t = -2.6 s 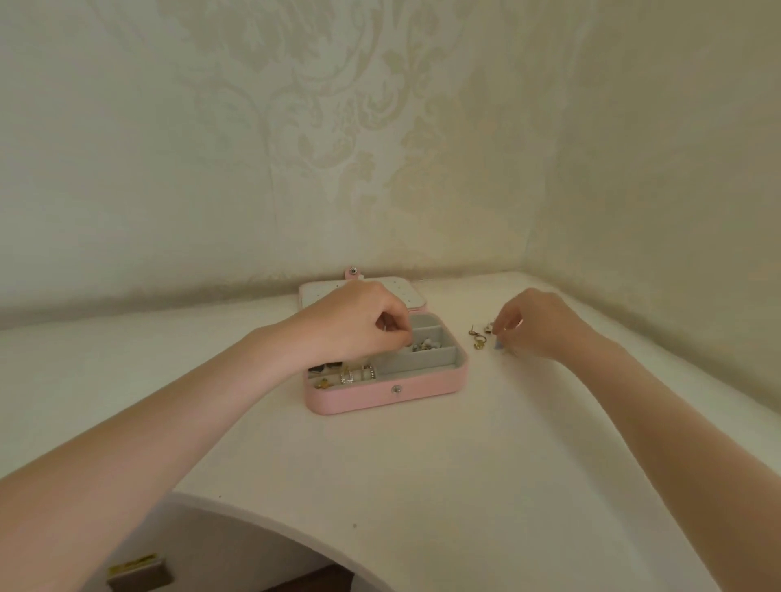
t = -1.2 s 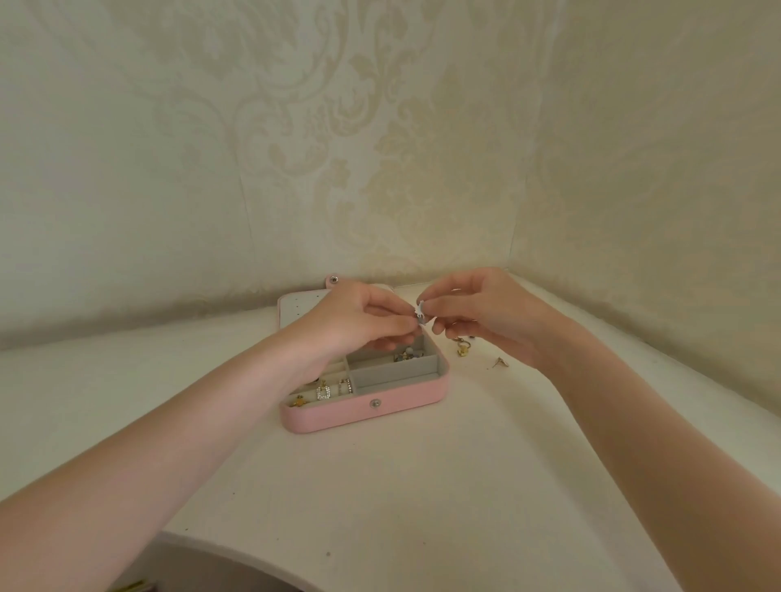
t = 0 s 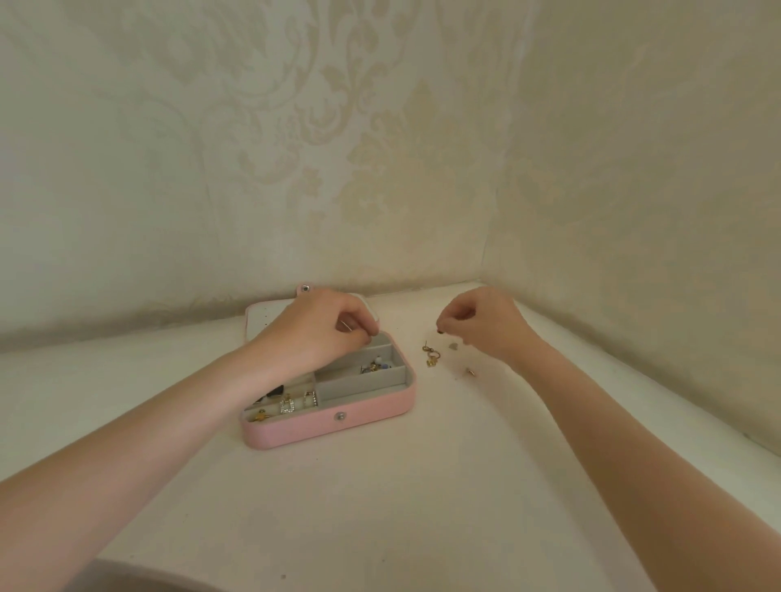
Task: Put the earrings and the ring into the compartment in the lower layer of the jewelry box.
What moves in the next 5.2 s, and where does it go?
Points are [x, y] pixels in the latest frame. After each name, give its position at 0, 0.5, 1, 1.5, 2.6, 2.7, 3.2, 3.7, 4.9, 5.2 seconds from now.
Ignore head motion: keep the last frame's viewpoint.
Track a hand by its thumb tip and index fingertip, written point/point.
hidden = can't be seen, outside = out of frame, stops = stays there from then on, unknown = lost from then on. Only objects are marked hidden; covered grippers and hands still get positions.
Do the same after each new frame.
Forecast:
ring with dark red stone: [441, 330] [383, 314] [295, 340] [293, 394] [295, 404] stops
square gold earring: [287, 404] [287, 404] [287, 404] [287, 404] [287, 404] [287, 404] [300, 359] stops
black diamond-shaped earring: hidden hidden [281, 367] [281, 367] [281, 367] [281, 367] [281, 367] [281, 367] [275, 347] [260, 341]
left hand: [368, 332]/[382, 337] [380, 318]/[379, 312] [296, 336]/[295, 332] [295, 396]/[293, 391] [273, 366]/[268, 367] [269, 372]/[269, 371] [270, 395]/[278, 391] [266, 350]/[272, 352] [283, 339]/[278, 342] [265, 331]/[264, 337]
right hand: [446, 323]/[440, 330] [377, 305]/[374, 312] [300, 347]/[290, 341] [297, 400]/[284, 398] [288, 378]/[293, 380] [264, 385]/[288, 385] [291, 354]/[305, 358] [305, 350]/[308, 355] [297, 350]/[299, 353] [301, 353]/[300, 355]

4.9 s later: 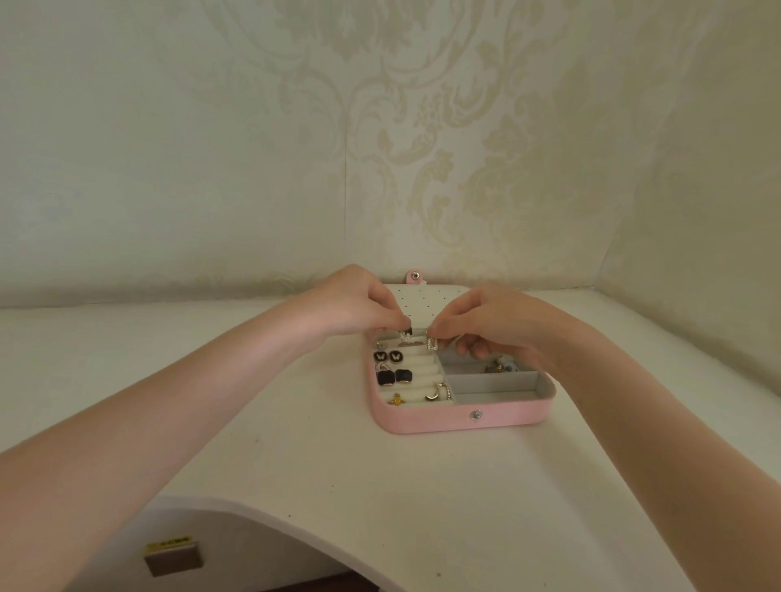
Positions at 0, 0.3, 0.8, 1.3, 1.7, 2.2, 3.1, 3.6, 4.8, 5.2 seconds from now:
square gold earring: [432, 344] [432, 344] [435, 347] [418, 357] [415, 358] [426, 351] [422, 367] [419, 377] stops
black diamond-shaped earring: [408, 332] [391, 323] [395, 322] [394, 328] [400, 328] [397, 326] [411, 339] [415, 340] [412, 342] [408, 346]
left hand: [412, 325]/[409, 328] [395, 315]/[392, 320] [399, 313]/[393, 321] [398, 319]/[394, 327] [404, 317]/[398, 326] [401, 315]/[395, 325] [416, 329]/[410, 334] [418, 331]/[413, 338] [413, 344]/[418, 346] [405, 345]/[415, 345]
right hand: [427, 338]/[431, 342] [428, 341]/[431, 344] [429, 343]/[434, 346] [414, 352]/[423, 354] [408, 351]/[416, 348] [423, 346]/[437, 346] [427, 364]/[439, 367] [423, 334]/[415, 336] [415, 347]/[412, 344] [405, 352]/[412, 350]

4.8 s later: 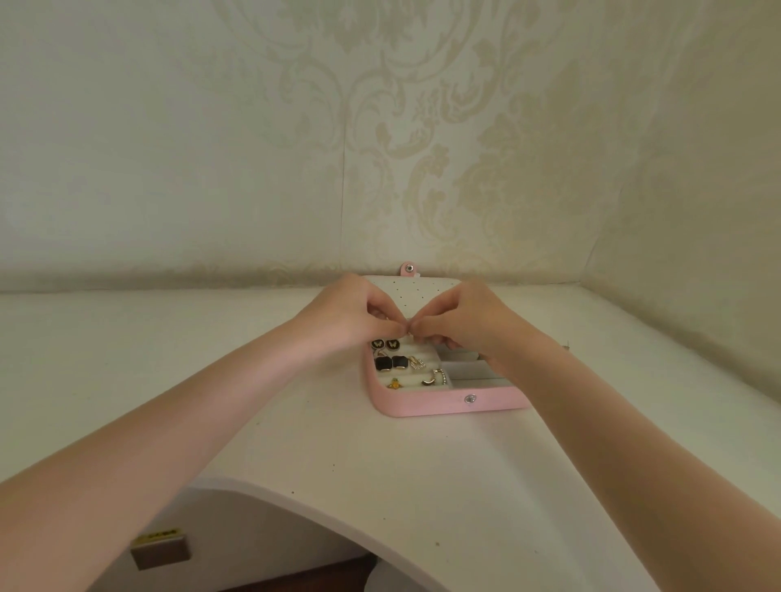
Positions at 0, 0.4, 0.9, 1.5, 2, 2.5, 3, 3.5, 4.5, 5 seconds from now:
black diamond-shaped earring: [409, 330] [405, 333] [408, 341] [411, 347] stops
small silver stud earring: [566, 348] [566, 348] [566, 348] [556, 340] [489, 280] [454, 290] [420, 306] [391, 317] [385, 327] hidden
left hand: [409, 332]/[415, 333] [402, 333]/[412, 332] [405, 339]/[412, 344] [471, 325]/[474, 333] [491, 303]/[496, 300] [443, 294]/[454, 302] [419, 310]/[422, 320] [372, 322]/[383, 321] [383, 329]/[390, 327] [417, 305]/[437, 313]
right hand: [410, 335]/[408, 333] [401, 340]/[409, 337] [404, 349]/[406, 343] [575, 340]/[552, 341] [477, 290]/[479, 277] [448, 292]/[444, 288] [419, 307]/[415, 309] [391, 319]/[392, 319] [388, 326]/[387, 329] [490, 293]/[481, 302]

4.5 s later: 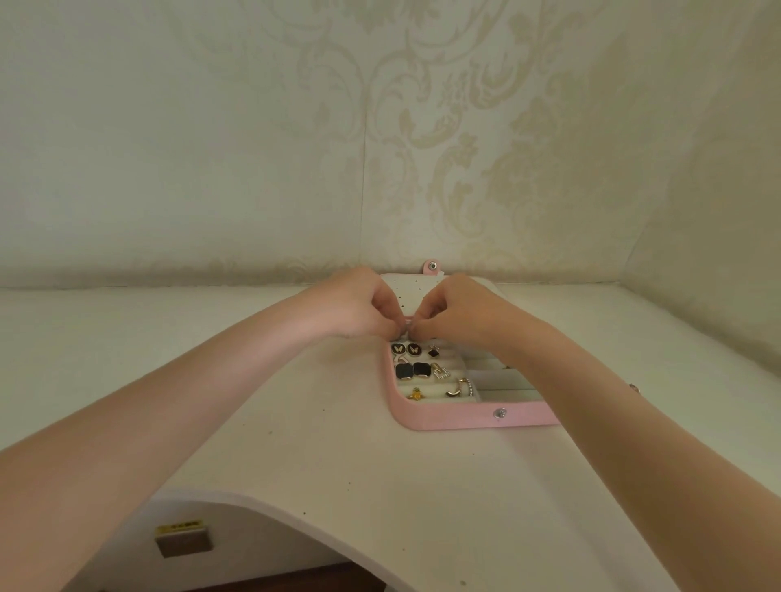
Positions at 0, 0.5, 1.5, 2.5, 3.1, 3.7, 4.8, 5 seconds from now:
ring with dark red stone: [453, 392] [453, 392] [453, 392] hidden [441, 368] [436, 360] hidden hidden
black diamond-shaped earring: [591, 368] [591, 368] [535, 318] [473, 341] [463, 376] [454, 377] [446, 382] [446, 385]
left hand: [404, 333]/[411, 331] [441, 309]/[464, 317] [531, 310]/[538, 317] [466, 391]/[465, 391] [448, 360]/[446, 368] [445, 352]/[443, 356] [445, 338]/[446, 350] [445, 338]/[446, 351]
right hand: [409, 330]/[409, 333] [522, 295]/[512, 305] [532, 311]/[528, 306] [477, 353]/[468, 349] [467, 377]/[454, 370] [450, 374]/[437, 373] [444, 382]/[438, 381] [439, 383]/[439, 384]

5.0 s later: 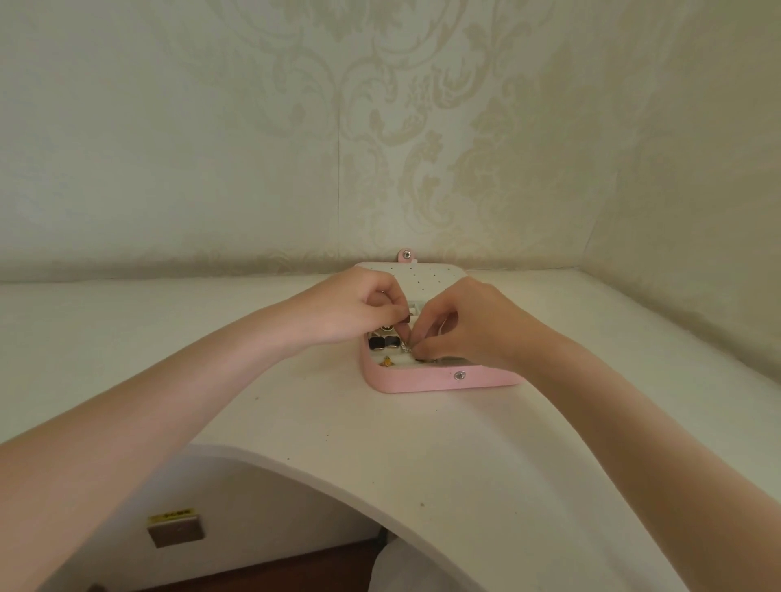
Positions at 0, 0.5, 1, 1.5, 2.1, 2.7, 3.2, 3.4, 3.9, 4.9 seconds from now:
ring with dark red stone: hidden hidden hidden [410, 308] [416, 300] [408, 291] hidden hidden hidden hidden
square gold earring: [410, 343] [410, 343] [410, 343] [410, 343] [410, 343] [410, 343] [409, 343] [409, 343] [391, 348] [355, 358]
left hand: [411, 311]/[411, 322] [413, 311]/[413, 321] [412, 313]/[412, 322] [412, 299]/[415, 310] [408, 308]/[421, 304] [411, 297]/[410, 292] [409, 342]/[419, 336] [407, 343]/[417, 339] [416, 319]/[424, 314] [422, 353]/[429, 350]
right hand: [407, 351]/[405, 350] [406, 348]/[411, 348] [409, 356]/[414, 353] [437, 289]/[437, 297] [419, 301]/[413, 294] [409, 292]/[404, 291] [427, 317]/[425, 312] [431, 320]/[430, 317] [434, 319]/[433, 315] [435, 325]/[431, 323]

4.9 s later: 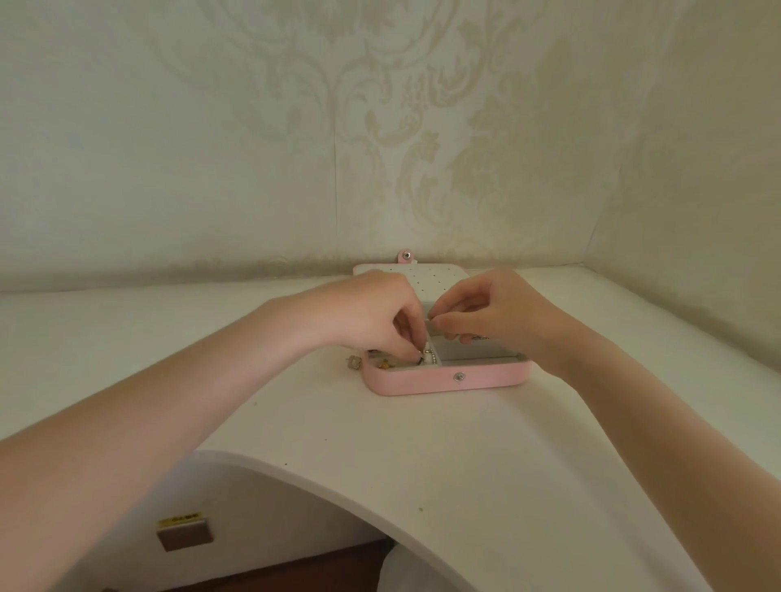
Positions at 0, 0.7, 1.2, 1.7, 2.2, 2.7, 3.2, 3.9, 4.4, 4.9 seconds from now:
black diamond-shaped earring: [421, 358] [399, 333] [395, 330] [404, 328] [402, 328] [409, 325] [415, 304] [419, 327] stops
left hand: [420, 356]/[427, 352] [397, 334]/[406, 330] [394, 331]/[404, 327] [405, 332]/[411, 328] [403, 333]/[410, 327] [410, 334]/[416, 327] [406, 316]/[414, 309] [398, 317]/[406, 318] [401, 324]/[408, 323] [356, 329]/[364, 333]
right hand: [433, 326]/[429, 324] [409, 358]/[405, 353] [407, 350]/[406, 350] [423, 305]/[418, 313] [405, 354]/[406, 356] [423, 309]/[413, 314] [418, 308]/[410, 297] [414, 323]/[419, 326] [416, 320]/[413, 321] [433, 300]/[430, 305]

